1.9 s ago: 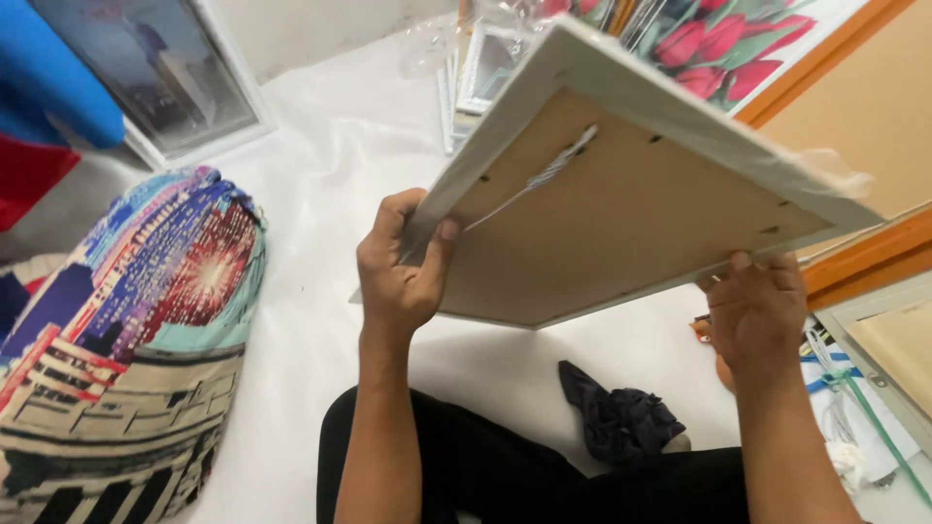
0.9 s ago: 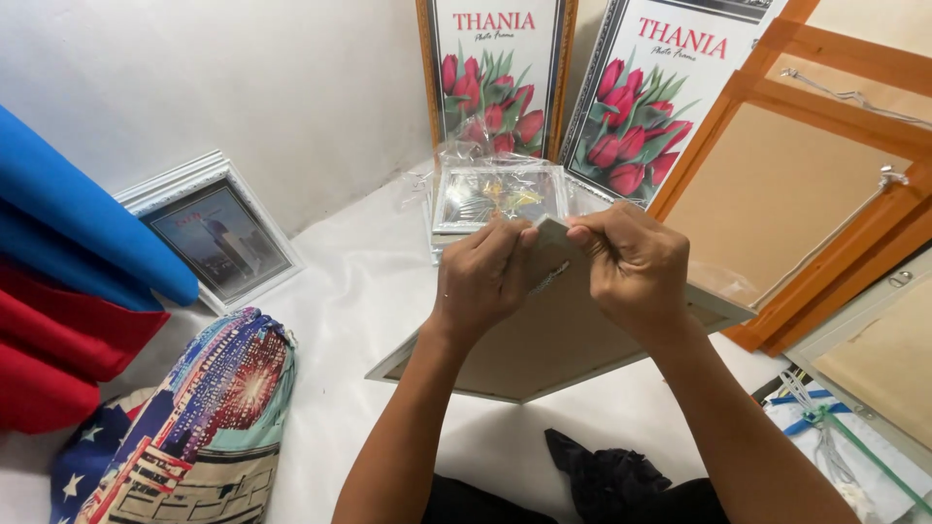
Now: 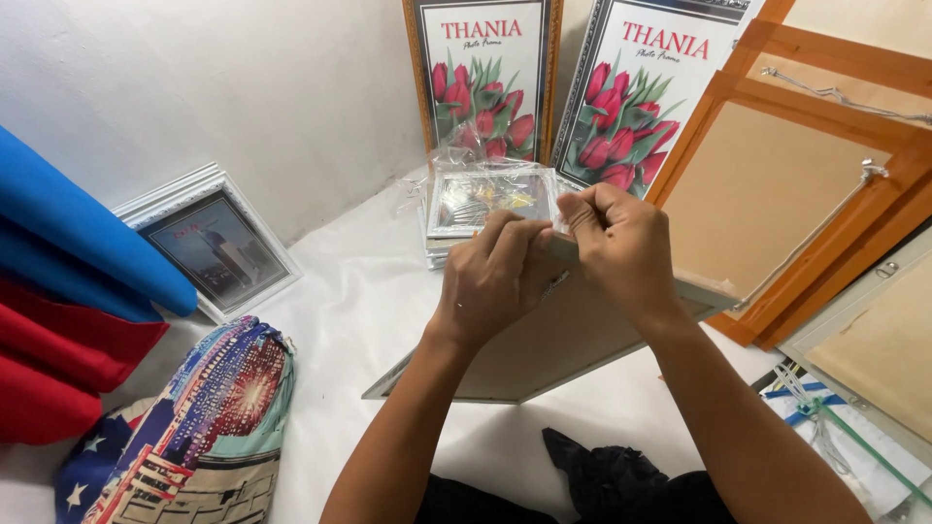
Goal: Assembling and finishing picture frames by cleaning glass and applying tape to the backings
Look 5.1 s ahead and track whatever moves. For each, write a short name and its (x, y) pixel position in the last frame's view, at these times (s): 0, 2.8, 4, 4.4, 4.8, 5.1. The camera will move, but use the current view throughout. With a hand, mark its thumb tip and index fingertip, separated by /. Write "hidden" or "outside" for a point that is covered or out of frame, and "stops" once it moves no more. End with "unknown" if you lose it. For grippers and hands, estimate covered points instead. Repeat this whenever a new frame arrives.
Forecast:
pale green picture frame: (550, 326) hidden hidden hidden hidden (612, 354)
clear plastic wrap: hidden (398, 358) (407, 325) (410, 166) (540, 193) (489, 220)
left hand: (545, 224)/(546, 226) (446, 368)/(441, 365) (388, 283)/(389, 288) (552, 123)/(545, 119) (478, 199)/(530, 200) (431, 339)/(441, 348)

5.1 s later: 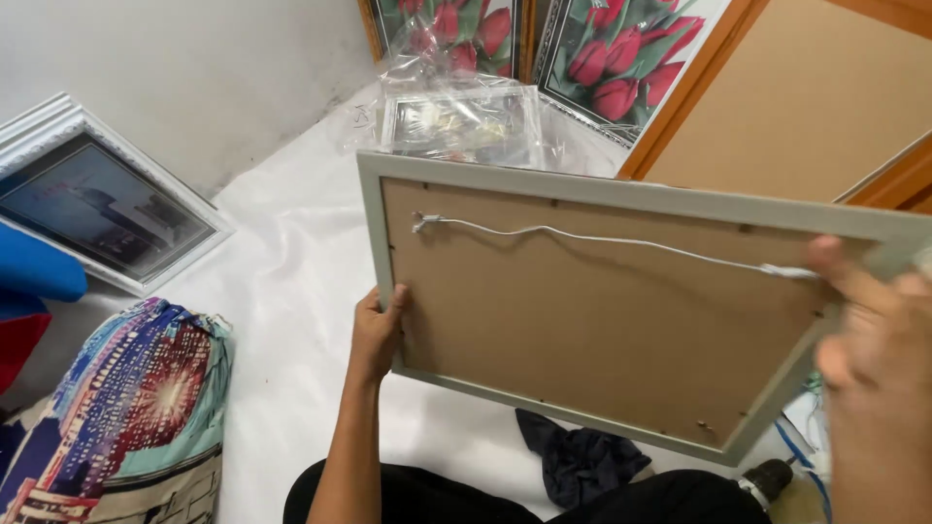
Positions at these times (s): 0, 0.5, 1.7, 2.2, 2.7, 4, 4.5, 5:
pale green picture frame: (604, 303) (444, 373) (430, 349) (434, 334) (444, 336) (462, 319) stops
clear plastic wrap: (466, 114) (466, 114) (466, 114) (453, 144) (500, 160) stops
dark cleaning cloth: (582, 458) (582, 458) (582, 458) (582, 458) (582, 458) (562, 452) (462, 402) (499, 472)
left hand: (400, 291)/(414, 296) (313, 331)/(318, 364) (323, 318)/(322, 335) (329, 316)/(329, 335) (337, 321)/(336, 338) (359, 334)/(352, 338) (361, 328)/(348, 330) (356, 326)/(346, 331)
right hand: (789, 189)/(801, 186) (565, 308)/(578, 303) (506, 238)/(539, 202) (452, 151)/(459, 154) (561, 330)/(585, 325) (565, 485)/(577, 433) (482, 425)/(471, 400) (518, 449)/(516, 456)

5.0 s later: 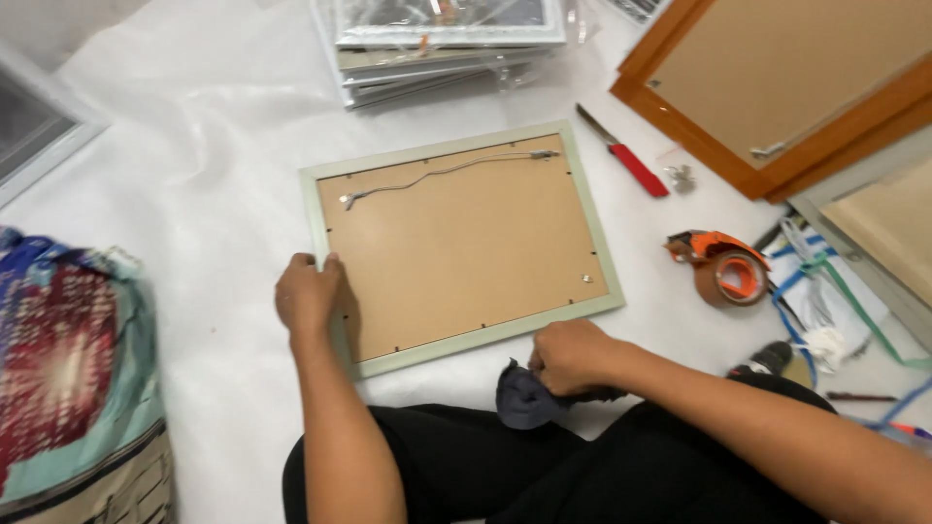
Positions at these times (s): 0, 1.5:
dark cleaning cloth: (534, 397) (618, 380)
left hand: (330, 259)/(312, 266) (320, 228)/(278, 224)

